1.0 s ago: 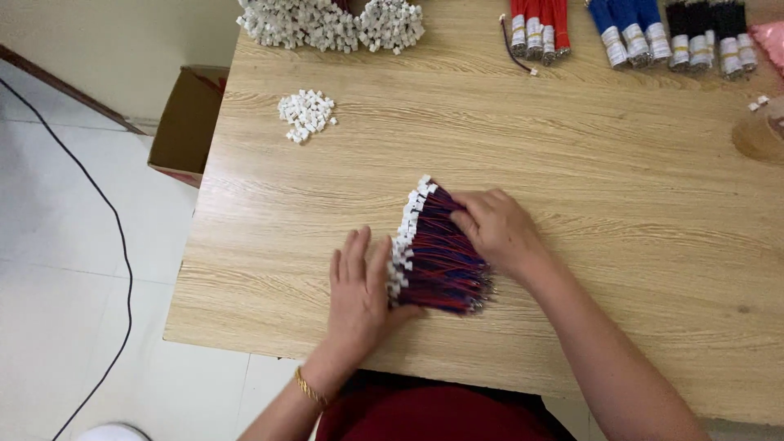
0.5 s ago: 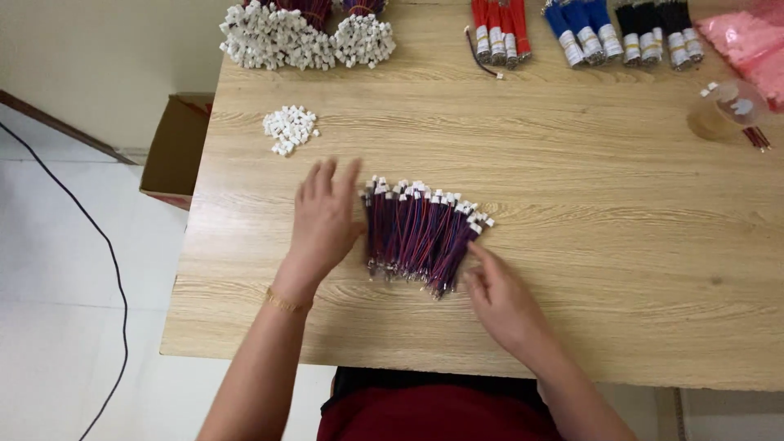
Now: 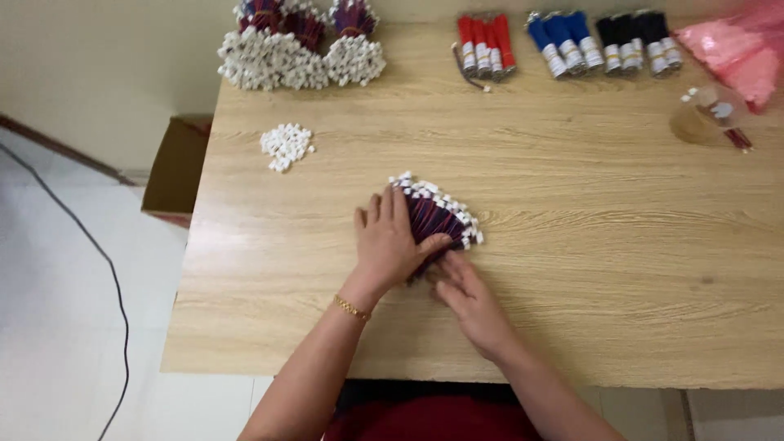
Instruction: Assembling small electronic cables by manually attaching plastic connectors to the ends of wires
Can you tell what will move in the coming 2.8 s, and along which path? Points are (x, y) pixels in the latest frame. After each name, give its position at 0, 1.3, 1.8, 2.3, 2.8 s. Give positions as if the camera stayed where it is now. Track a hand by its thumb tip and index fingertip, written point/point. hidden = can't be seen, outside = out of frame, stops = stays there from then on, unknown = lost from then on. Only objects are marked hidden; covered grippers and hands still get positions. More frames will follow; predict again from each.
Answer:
bunch of red and blue wires with white connectors: (432, 223) (445, 176) stops
pile of small white plastic connectors: (285, 145) (285, 145) (298, 136) (316, 186) (336, 242)
left hand: (451, 240)/(397, 189) (412, 191)/(402, 128) (327, 137)/(299, 108) (331, 153)/(329, 144) (341, 205)/(330, 184)
right hand: (433, 282)/(445, 250) (488, 207)/(504, 181) (487, 203)/(499, 178) (485, 201)/(500, 179) (490, 211)/(500, 187)

